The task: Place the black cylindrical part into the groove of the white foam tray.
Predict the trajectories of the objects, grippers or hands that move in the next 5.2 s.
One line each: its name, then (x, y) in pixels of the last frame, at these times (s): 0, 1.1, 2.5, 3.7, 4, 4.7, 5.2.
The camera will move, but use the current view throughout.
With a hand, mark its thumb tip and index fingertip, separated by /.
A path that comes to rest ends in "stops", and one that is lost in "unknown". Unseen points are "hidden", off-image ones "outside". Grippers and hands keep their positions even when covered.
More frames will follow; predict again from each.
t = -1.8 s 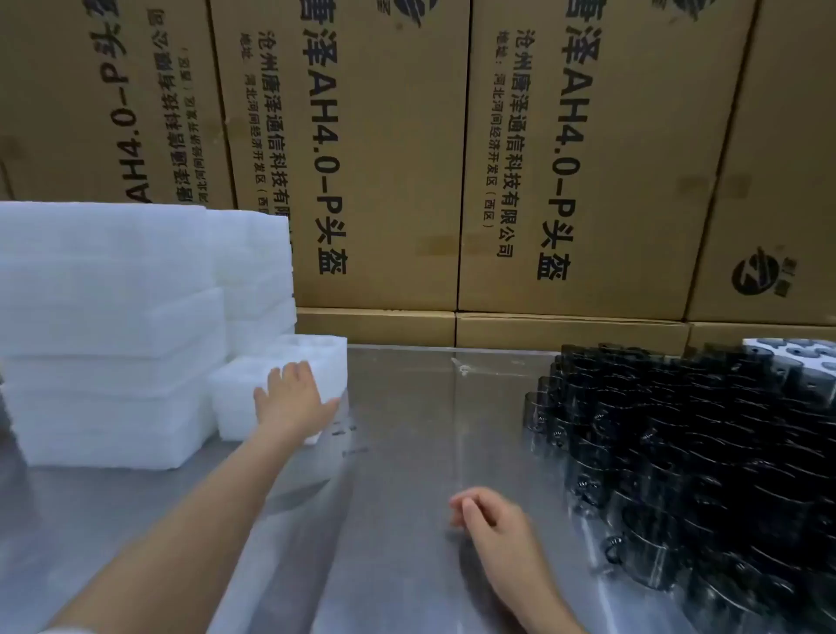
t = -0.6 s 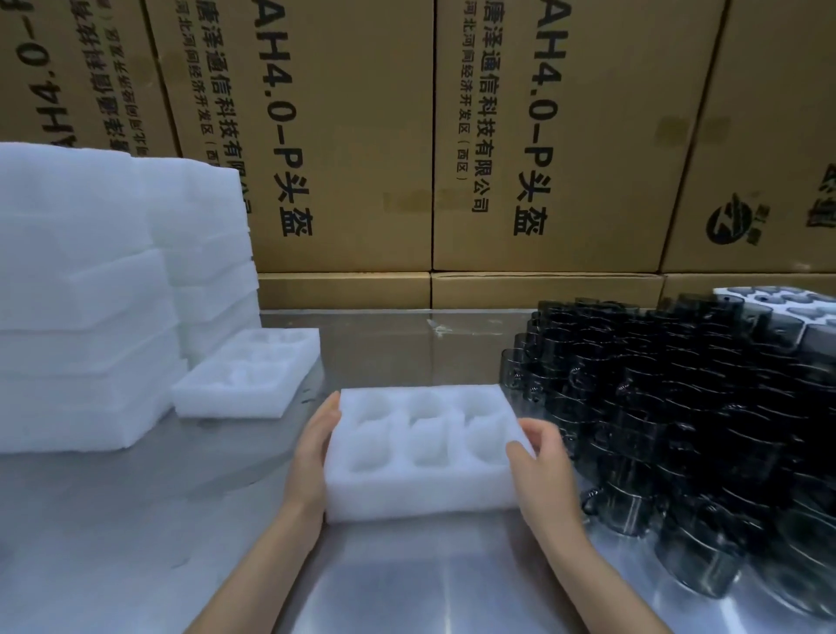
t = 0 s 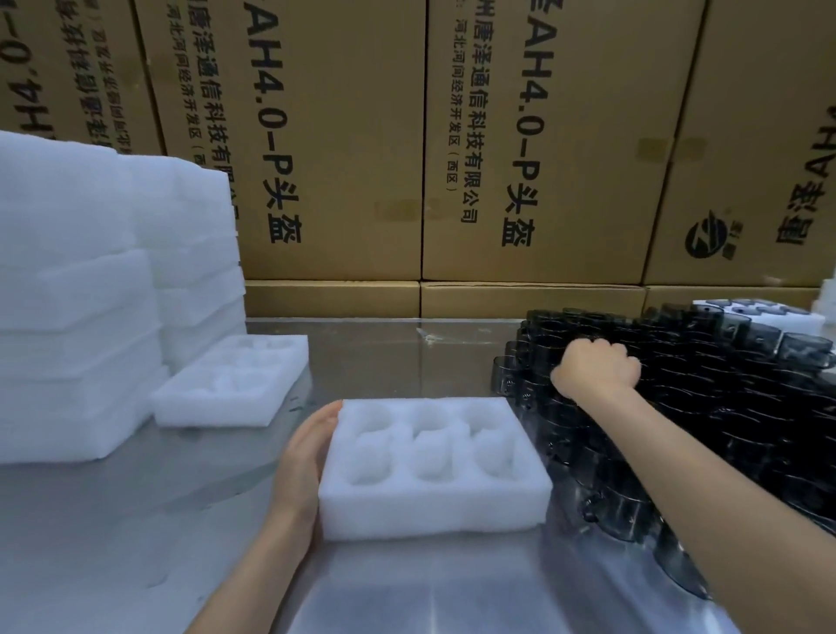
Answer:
smoky black glass cup: hidden hidden hidden (429, 397) (422, 402) (429, 408) (433, 416)
left hand: (340, 418)/(358, 405) (342, 435)/(349, 392) (361, 435)/(379, 430) (369, 437)/(380, 444) (372, 434)/(381, 444) (371, 436)/(382, 445) (410, 417)/(422, 379)
right hand: (565, 370)/(585, 359) (374, 398)/(380, 404) (529, 380)/(528, 365) (425, 381)/(426, 386) (402, 379)/(420, 398) (432, 395)/(418, 390) (453, 392)/(430, 353)

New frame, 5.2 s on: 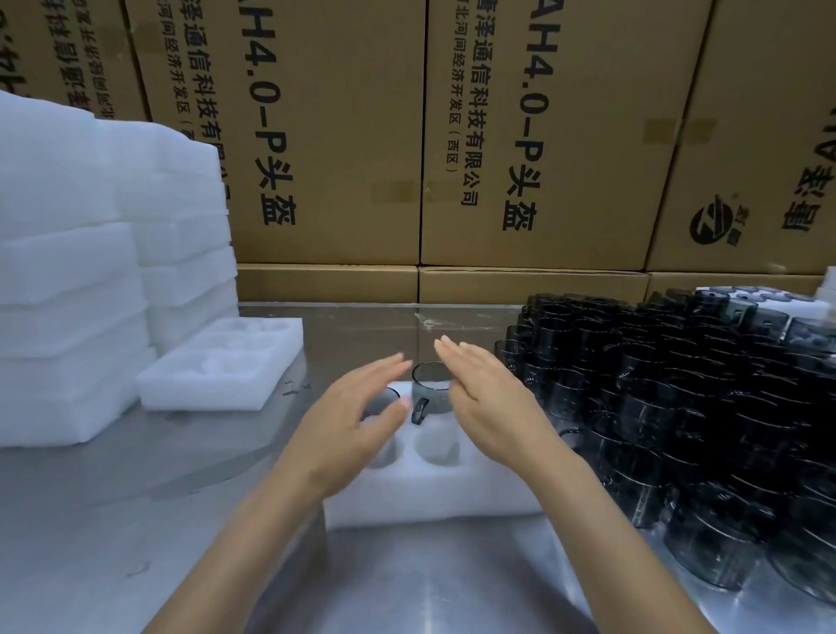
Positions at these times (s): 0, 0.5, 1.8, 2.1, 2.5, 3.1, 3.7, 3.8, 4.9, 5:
smoky black glass cup: hidden hidden (484, 340) (420, 379) (421, 400) (504, 373) (493, 390) (493, 397) stops
left hand: (411, 398)/(423, 359) (433, 429)/(441, 382) (425, 416)/(423, 369) (434, 413)/(382, 331) (426, 433)/(407, 383) (462, 480)/(442, 432) (446, 424)/(440, 432) (452, 397)/(459, 393) (478, 416)/(459, 437) (480, 418)/(459, 438)
right hand: (455, 374)/(432, 334) (431, 407)/(422, 394) (484, 356)/(474, 303) (433, 405)/(418, 392) (387, 402)/(404, 409) (518, 387)/(498, 381) (512, 390)/(479, 355) (520, 375)/(496, 327) (614, 403)/(650, 365) (623, 405)/(652, 366)

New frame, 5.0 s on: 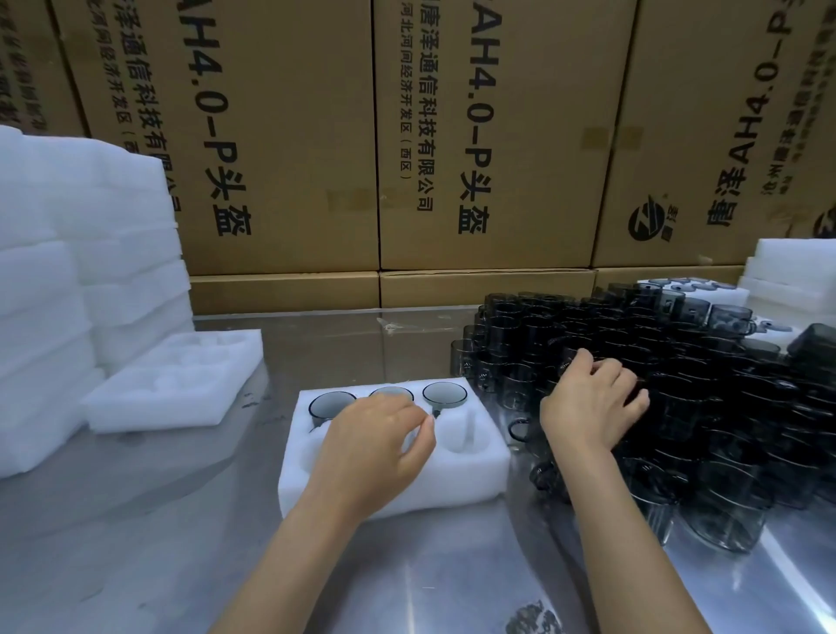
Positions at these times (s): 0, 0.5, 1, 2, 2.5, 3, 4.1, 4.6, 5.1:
smoky black glass cup: hidden (440, 335) (320, 423) (332, 451) stops
smoky black glass cup: hidden hidden hidden hidden hidden hidden (377, 397) (398, 422) (403, 427)
left hand: (427, 415)/(412, 435) (334, 417)/(363, 375) (326, 452)/(319, 388) unknown
right hand: (563, 393)/(586, 356) (442, 359)/(439, 321) (338, 434)/(332, 415) (330, 452)/(332, 408) (475, 352)/(475, 339) (556, 378)/(571, 352) (381, 419)/(379, 364) (358, 454)/(418, 413) (368, 453)/(415, 419)

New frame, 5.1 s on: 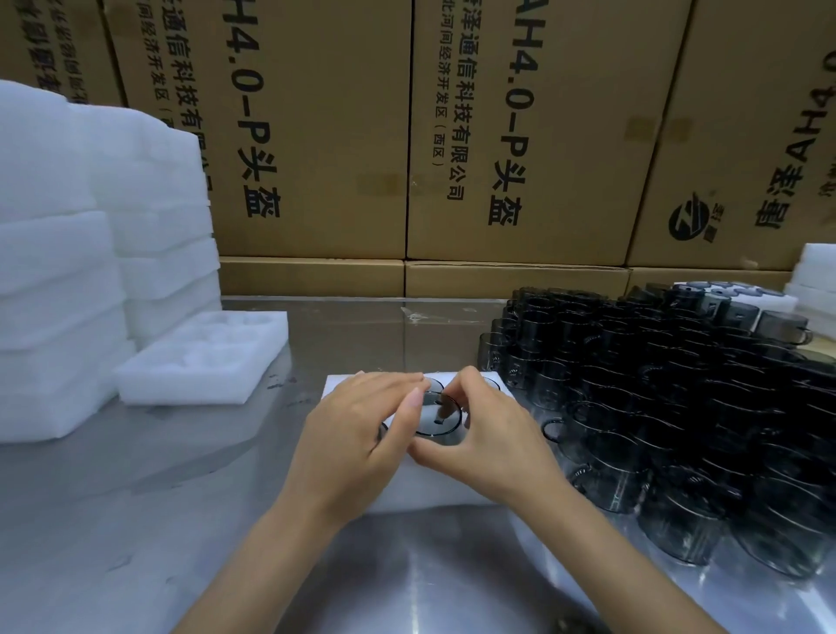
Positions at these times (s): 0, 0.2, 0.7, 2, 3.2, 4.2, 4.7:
smoky black glass cup: (436, 418) (432, 428) (432, 435) (412, 418) stops
smoky black glass cup: hidden hidden (614, 478) (566, 476) (486, 403) (476, 418) (476, 418)
left hand: (410, 388)/(434, 386) (415, 406)/(432, 372) (437, 457)/(449, 413) (424, 485)/(410, 450) (427, 481)/(415, 445) (469, 481)/(452, 405) (467, 483)/(468, 401)
right hand: (402, 443)/(449, 411) (423, 418)/(442, 363) (430, 445)/(419, 397) (534, 471)/(527, 421) (450, 375)/(495, 392) (459, 395)/(450, 368) (465, 407)/(461, 376)

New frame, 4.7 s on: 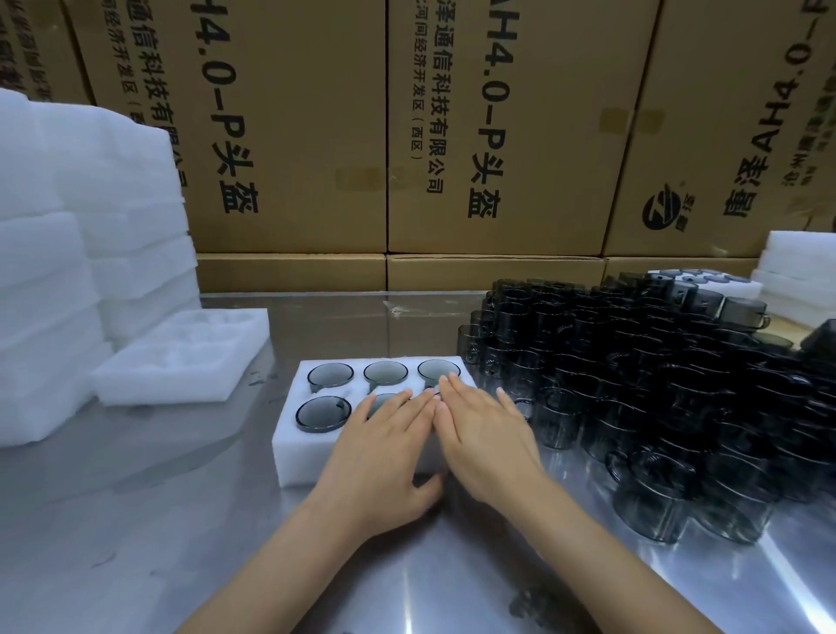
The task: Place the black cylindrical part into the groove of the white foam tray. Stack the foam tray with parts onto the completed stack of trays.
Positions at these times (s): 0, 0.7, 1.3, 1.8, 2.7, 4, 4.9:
white foam tray: (387, 418) (379, 415) (384, 406) (363, 363) (339, 297) stops
white foam tray: (184, 356) (184, 356) (184, 356) (184, 356) (184, 356) (181, 360) (400, 410)
smoky black glass cup: (413, 352) (369, 287) stops
left hand: (442, 470)/(443, 392) (343, 418)/(277, 385) (350, 433)/(315, 386) (343, 403)/(266, 343) (317, 312)/(282, 297) (251, 367)/(248, 328) (385, 399)/(384, 365)
right hand: (440, 398)/(438, 368) (467, 403)/(451, 383) (459, 404)/(456, 381) (391, 386)/(431, 358) (373, 311)/(388, 301) (397, 378)/(393, 378) (464, 368)/(455, 366)

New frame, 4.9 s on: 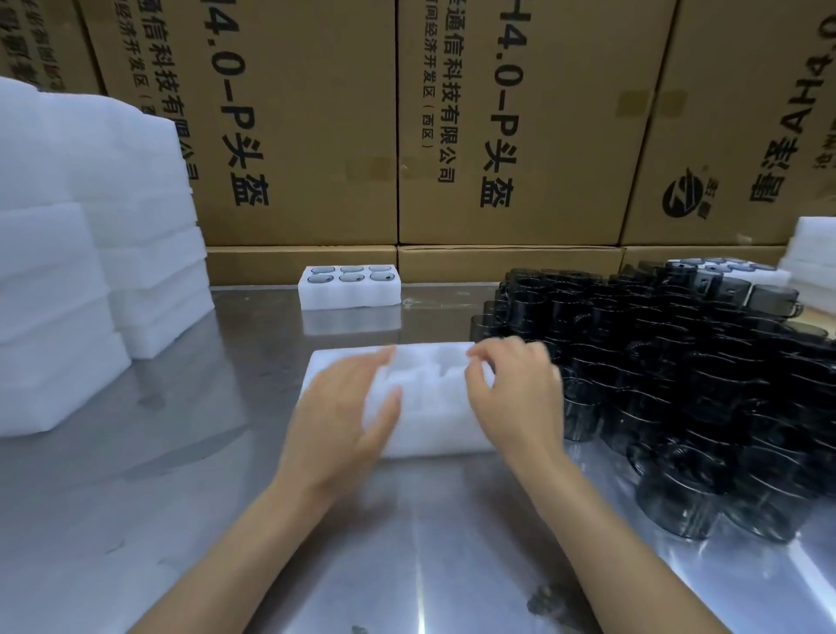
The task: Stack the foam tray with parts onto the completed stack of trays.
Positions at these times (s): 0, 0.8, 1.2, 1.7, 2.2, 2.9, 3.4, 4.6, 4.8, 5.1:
white foam tray: (411, 399) (437, 414) stops
smoky black glass cup: hidden (528, 339) (395, 330) (364, 361) (375, 367) stops
left hand: (396, 387)/(395, 353) (315, 374)/(305, 341) (348, 409)/(335, 348) (347, 412)/(330, 352) (335, 380)/(343, 322) (351, 375)/(368, 353) (384, 406)/(393, 401) (389, 412)/(372, 432) (389, 410)/(373, 429) (390, 411)/(379, 429)
right hand: (478, 356)/(468, 354) (541, 336)/(549, 312) (403, 342)/(388, 330) (377, 361)/(358, 356) (392, 361)/(372, 316) (426, 333)/(418, 315) (547, 369)/(542, 354) (413, 346)/(439, 336) (413, 351)/(435, 331) (412, 354)/(433, 338)

